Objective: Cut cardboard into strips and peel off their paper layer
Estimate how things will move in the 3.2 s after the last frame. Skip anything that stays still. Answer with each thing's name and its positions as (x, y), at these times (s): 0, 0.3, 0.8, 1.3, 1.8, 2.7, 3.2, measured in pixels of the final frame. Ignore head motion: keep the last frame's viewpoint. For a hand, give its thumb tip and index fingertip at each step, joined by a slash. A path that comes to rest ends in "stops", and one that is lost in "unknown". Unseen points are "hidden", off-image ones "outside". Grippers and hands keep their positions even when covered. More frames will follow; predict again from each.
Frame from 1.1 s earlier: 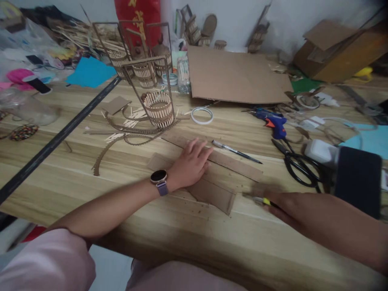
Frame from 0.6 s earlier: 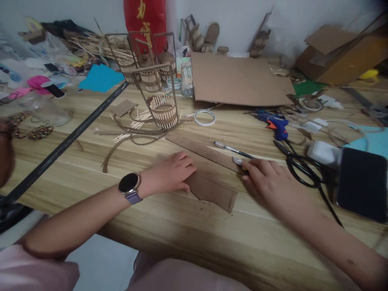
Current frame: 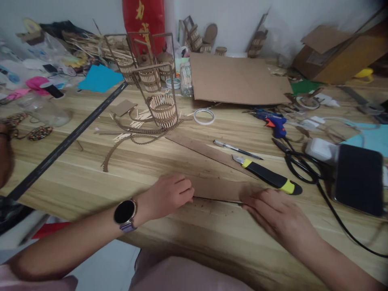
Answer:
yellow and black utility knife: (267, 175) (267, 175) (267, 175) (267, 175) (267, 175) (274, 179) (273, 187)
wide brown cardboard piece: (210, 189) (209, 190) (206, 189) (203, 186) (208, 186) (202, 178) (201, 175)
left hand: (192, 196)/(186, 195) (191, 198)/(185, 196) (178, 195)/(173, 194) (173, 184)/(167, 183) (201, 200)/(208, 187) (191, 189)/(199, 178) (191, 187)/(197, 176)
right hand: (248, 204)/(242, 203) (244, 204)/(240, 207) (243, 203)/(243, 210) (242, 195)/(242, 202) (244, 196)/(243, 203) (275, 186)/(268, 193) (275, 191)/(265, 187)

